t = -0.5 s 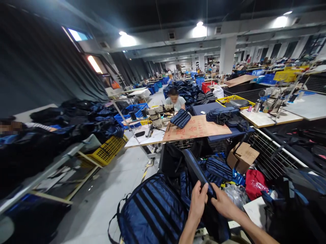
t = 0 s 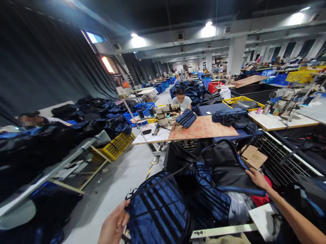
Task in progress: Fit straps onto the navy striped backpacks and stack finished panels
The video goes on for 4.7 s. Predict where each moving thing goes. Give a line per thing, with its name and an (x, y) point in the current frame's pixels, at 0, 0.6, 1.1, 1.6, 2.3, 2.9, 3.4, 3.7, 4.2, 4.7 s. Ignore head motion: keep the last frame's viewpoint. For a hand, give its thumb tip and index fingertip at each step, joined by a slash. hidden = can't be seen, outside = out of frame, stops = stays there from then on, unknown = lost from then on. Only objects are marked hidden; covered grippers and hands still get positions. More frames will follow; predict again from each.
navy striped backpack panel: (228, 168) (200, 184) (218, 192) (205, 190) (210, 183) (221, 190) (213, 180) (206, 186) (204, 200) (198, 196)
left hand: (132, 198)/(136, 200) (184, 166)/(187, 165) (225, 184)/(220, 182) (182, 179)/(187, 179) (183, 183)/(189, 171) (198, 195)/(195, 192) (170, 185)/(170, 187) (162, 187)/(166, 186) (173, 195)/(172, 190) (145, 242)/(160, 215)
right hand: (242, 169)/(247, 175) (221, 205)/(211, 198) (229, 181)/(223, 163) (225, 196)/(231, 191) (229, 160)/(233, 164) (232, 159)/(226, 154) (242, 150)/(238, 148) (241, 169)/(239, 165) (227, 179)/(226, 176) (226, 160)/(229, 165)

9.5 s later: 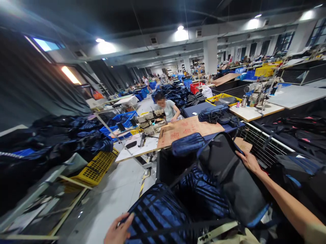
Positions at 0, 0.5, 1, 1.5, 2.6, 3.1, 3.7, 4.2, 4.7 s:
navy striped backpack panel: (232, 178) (199, 186) (213, 190) (202, 202) (202, 182) (222, 182) (202, 173) (212, 196) (192, 209)
left hand: (131, 210)/(120, 214) (182, 171)/(182, 171) (221, 200)/(216, 194) (184, 195)/(180, 199) (181, 185)/(185, 174) (195, 202)/(192, 202) (157, 192)/(160, 190) (182, 207)/(178, 208) outside
right hand: (238, 151)/(236, 151) (211, 206)/(201, 192) (216, 181)/(210, 170) (217, 193)/(219, 189) (213, 164)/(211, 157) (227, 144)/(222, 141) (233, 155)/(229, 152) (220, 173)/(216, 171) (201, 167)/(206, 171)

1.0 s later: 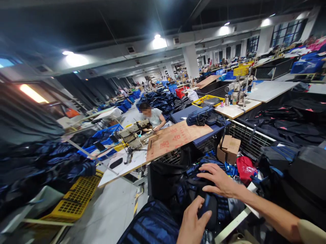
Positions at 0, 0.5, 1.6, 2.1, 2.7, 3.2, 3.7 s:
navy striped backpack panel: (205, 200) (195, 215) (194, 193) (212, 190) (192, 184) (205, 207) (185, 228)
left hand: (211, 212)/(206, 206) (173, 215)/(169, 221) (168, 205)/(171, 192) (184, 221)/(183, 221) (141, 221)/(144, 218) (169, 233)/(165, 235) outside
right hand: (204, 192)/(198, 180) (207, 205)/(209, 199) (201, 172)/(197, 166) (210, 149)/(206, 147) (218, 159)/(215, 157) (208, 181)/(204, 179) (187, 179)/(194, 182)

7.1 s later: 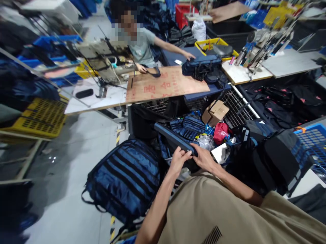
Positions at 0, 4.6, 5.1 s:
navy striped backpack panel: (176, 141) (178, 144) (182, 144)
right hand: (194, 157)/(188, 145) (215, 144)/(212, 139) (216, 136)/(211, 132)

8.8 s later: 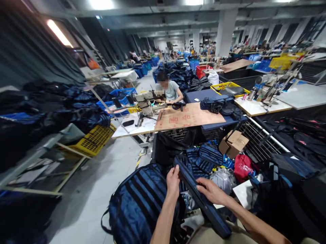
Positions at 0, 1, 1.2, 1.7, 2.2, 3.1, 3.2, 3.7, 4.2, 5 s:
navy striped backpack panel: (200, 198) (218, 162) (203, 168) (208, 181) (210, 202) (206, 186) (205, 180) (203, 189) (208, 186) (225, 177)
left hand: (181, 165)/(182, 172) (173, 171)/(169, 164) (193, 161)/(194, 164) (226, 197)/(218, 181) (206, 212)/(199, 205) (182, 183)/(188, 172) (183, 183)/(189, 171) (180, 182)/(185, 172) (199, 184)/(200, 178) (188, 213)/(184, 207)
right hand: (197, 185)/(195, 188) (226, 152)/(223, 150) (204, 182)/(202, 172) (216, 173)/(210, 167) (214, 205)/(218, 195) (219, 162)/(220, 164) (219, 160)/(221, 162) (222, 167)/(222, 165) (216, 178)/(204, 172) (248, 142)/(243, 137)

